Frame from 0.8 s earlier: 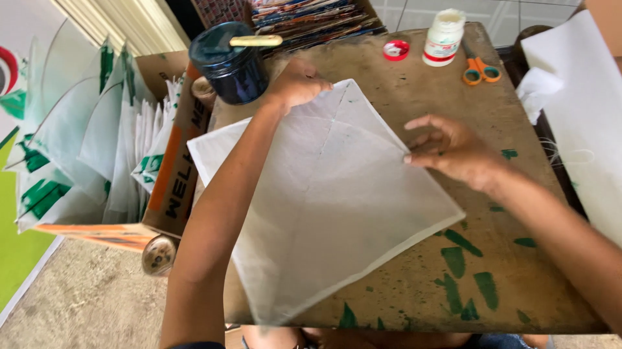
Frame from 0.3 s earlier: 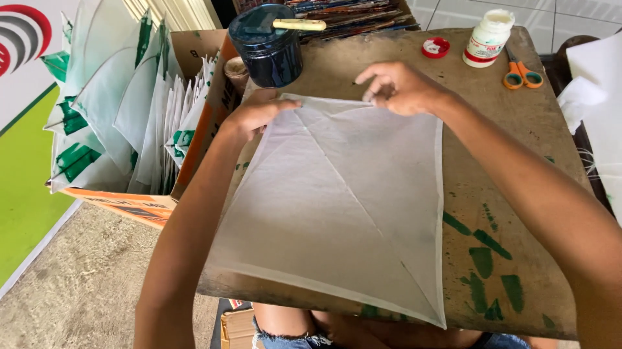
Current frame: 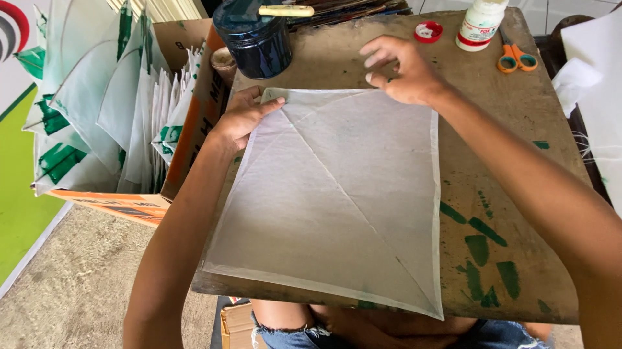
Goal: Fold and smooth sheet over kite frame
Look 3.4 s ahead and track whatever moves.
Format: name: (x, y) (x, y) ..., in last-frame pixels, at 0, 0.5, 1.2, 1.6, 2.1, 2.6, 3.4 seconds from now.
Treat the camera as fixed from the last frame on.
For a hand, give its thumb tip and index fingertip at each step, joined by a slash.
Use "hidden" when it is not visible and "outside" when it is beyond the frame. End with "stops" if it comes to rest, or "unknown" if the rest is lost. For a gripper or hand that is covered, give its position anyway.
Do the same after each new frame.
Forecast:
white translucent diamond kite: (336, 189) (337, 170) (344, 159) (340, 145) (349, 150) (345, 168) (345, 168)
left hand: (285, 99)/(283, 97) (279, 91)/(266, 91) (264, 96)/(237, 97) (250, 100)/(235, 108) (261, 119)/(243, 112) (303, 151)/(304, 122) (307, 163)/(309, 129)
right hand: (369, 79)/(360, 54) (391, 74)/(390, 49) (402, 82)/(403, 59) (409, 82)/(409, 64) (420, 89)/(412, 69) (348, 126)/(339, 102) (348, 125)/(337, 101)

